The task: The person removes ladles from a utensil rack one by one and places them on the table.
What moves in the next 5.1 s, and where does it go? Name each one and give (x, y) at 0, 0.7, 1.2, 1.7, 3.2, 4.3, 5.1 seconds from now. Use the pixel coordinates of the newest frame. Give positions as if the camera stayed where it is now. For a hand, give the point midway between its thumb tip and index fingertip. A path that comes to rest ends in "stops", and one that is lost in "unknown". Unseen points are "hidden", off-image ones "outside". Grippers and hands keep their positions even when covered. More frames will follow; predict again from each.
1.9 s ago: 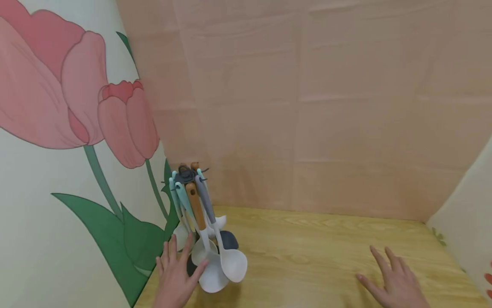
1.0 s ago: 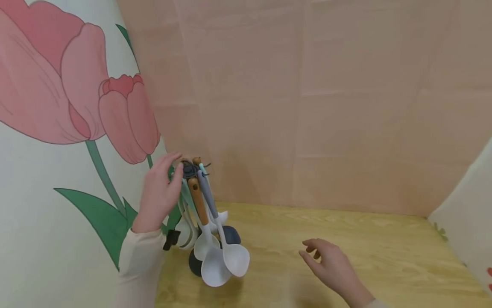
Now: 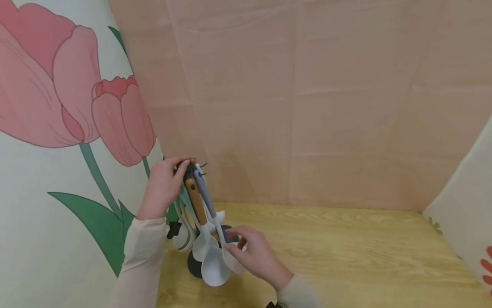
white ladle with wooden handle: (208, 237) (213, 233) (214, 231) (213, 233) (222, 238) (234, 239) (244, 242)
right hand: (234, 241) (222, 233) (221, 229) (219, 231) (226, 235) (240, 235) (250, 236)

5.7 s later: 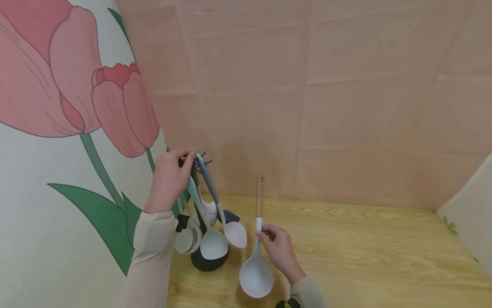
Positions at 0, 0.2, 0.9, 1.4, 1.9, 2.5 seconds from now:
white ladle with wooden handle: (258, 240) (261, 239) (249, 243) (243, 249) stops
right hand: (266, 231) (269, 230) (259, 235) (254, 241) stops

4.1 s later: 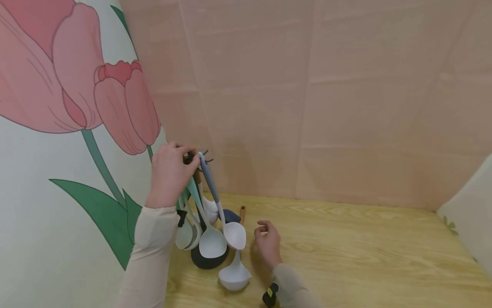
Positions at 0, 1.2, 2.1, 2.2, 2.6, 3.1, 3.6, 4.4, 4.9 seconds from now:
white ladle with gray-blue handle: (220, 209) (220, 209) (217, 214) (217, 215) (216, 217) (218, 220) (218, 222) (233, 221) (240, 224)
black rotating utensil rack: (199, 212) (198, 213) (201, 209) (201, 210) (201, 209) (200, 209) (200, 210) (210, 209) (212, 210)
right hand: (266, 227) (237, 218) (230, 222) (228, 223) (225, 222) (225, 226) (224, 228) (236, 227) (241, 227)

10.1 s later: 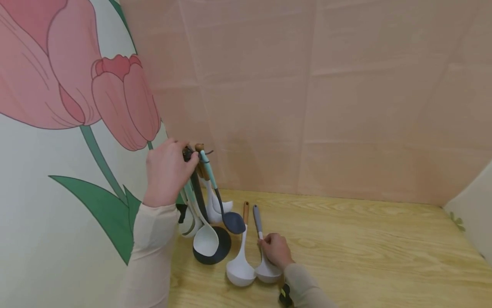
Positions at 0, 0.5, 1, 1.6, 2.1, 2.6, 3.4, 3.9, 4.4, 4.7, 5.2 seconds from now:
dark ladle with turquoise handle: (219, 197) (219, 197) (219, 197) (219, 197) (212, 214) (211, 216) (218, 221) (221, 224) (224, 224) (225, 224) (230, 224)
right hand: (269, 244) (270, 244) (272, 234) (247, 222) (224, 217) (218, 220) (221, 219) (222, 220) (228, 221) (229, 223) (233, 222)

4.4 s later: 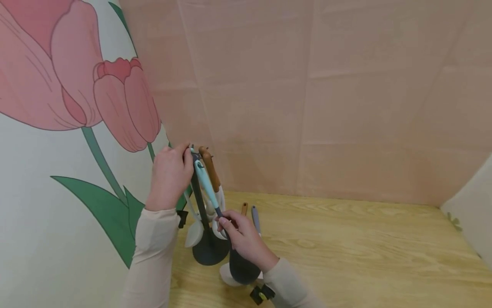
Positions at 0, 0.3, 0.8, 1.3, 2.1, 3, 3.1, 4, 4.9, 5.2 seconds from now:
dark ladle with turquoise handle: (224, 222) (224, 223) (231, 222) (235, 224) (233, 229) (239, 226) (244, 226) (252, 225) (268, 224) (268, 228)
right hand: (227, 221) (228, 222) (232, 222) (236, 222) (237, 223) (241, 221) (245, 220) (253, 218) (271, 213) (274, 216)

